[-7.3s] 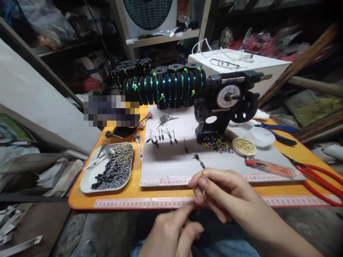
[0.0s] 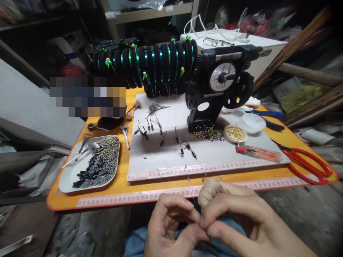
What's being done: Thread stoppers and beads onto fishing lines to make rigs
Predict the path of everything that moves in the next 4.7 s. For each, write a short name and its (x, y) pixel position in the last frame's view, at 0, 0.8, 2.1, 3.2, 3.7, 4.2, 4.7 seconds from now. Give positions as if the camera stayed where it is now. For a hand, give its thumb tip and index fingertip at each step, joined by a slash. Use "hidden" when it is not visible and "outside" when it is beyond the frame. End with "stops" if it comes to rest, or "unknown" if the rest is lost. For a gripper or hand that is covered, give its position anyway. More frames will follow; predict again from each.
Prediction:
fishing line rig with black stoppers: (182, 151) (167, 156) (177, 179) (175, 160) (178, 166) (188, 167) (183, 174)
right hand: (203, 226)/(202, 230) (200, 221)/(199, 223) (199, 223)/(211, 214) (208, 199)/(202, 196) (211, 207)/(209, 213) (230, 200)/(245, 211) (223, 191)/(222, 197)

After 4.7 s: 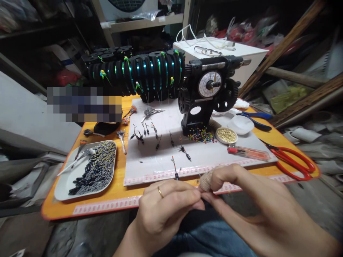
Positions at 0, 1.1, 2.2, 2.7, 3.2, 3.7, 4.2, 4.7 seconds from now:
fishing line rig with black stoppers: (176, 176) (170, 174) (170, 171) (167, 171) (166, 171) (163, 170) (171, 172) (163, 173)
small gold bead: hidden hidden (187, 183) (184, 183) (181, 183) (178, 184) hidden hidden
left hand: (198, 202)/(209, 201) (180, 190)/(186, 196) (181, 185)/(189, 187) (179, 186)/(184, 189) (180, 189)/(183, 196) (173, 188)/(177, 193) (178, 186)/(176, 190) (174, 193)/(176, 198)
right hand: (213, 191)/(211, 196) (203, 189)/(213, 186) (201, 198)/(186, 203) (193, 187)/(183, 185) (188, 196)/(184, 204) (185, 188)/(177, 191) (187, 188)/(179, 190) (188, 188)/(185, 191)

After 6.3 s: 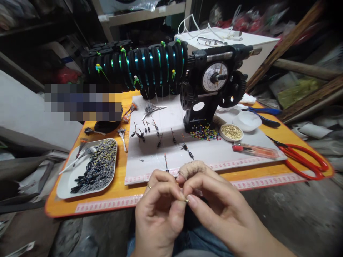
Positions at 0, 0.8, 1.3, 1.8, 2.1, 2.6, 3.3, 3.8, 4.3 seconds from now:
fishing line rig with black stoppers: (167, 170) (166, 167) (179, 152) (178, 151) (169, 157) (170, 156) (184, 150) stops
small gold bead: (187, 201) (186, 187) hidden hidden hidden hidden hidden hidden hidden
left hand: (185, 194)/(184, 203) (183, 188)/(182, 189) (169, 187)/(181, 174) (173, 172)/(176, 175) (170, 173)/(174, 175) stops
right hand: (187, 196)/(185, 204) (196, 188)/(185, 186) (193, 176)/(188, 175) (193, 169)/(188, 169) (194, 169)/(188, 170) (193, 171)/(188, 171) (204, 171)/(199, 171) (200, 172)/(195, 169) (199, 172)/(195, 169)

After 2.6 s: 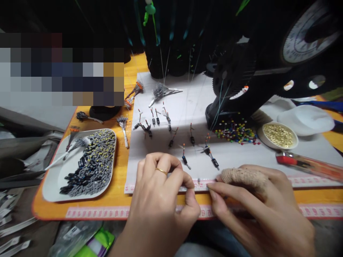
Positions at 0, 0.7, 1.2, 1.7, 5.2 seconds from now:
fishing line rig with black stoppers: (185, 160) (205, 155) (206, 155) (205, 155) (220, 202)
left hand: (182, 185)/(188, 190) (182, 185)/(190, 192) (182, 185)/(190, 192) (181, 183)/(189, 190) (244, 224)/(269, 253)
right hand: (216, 185)/(210, 186) (231, 186)/(226, 187) (227, 187)/(221, 185) (224, 186)/(220, 184) outside

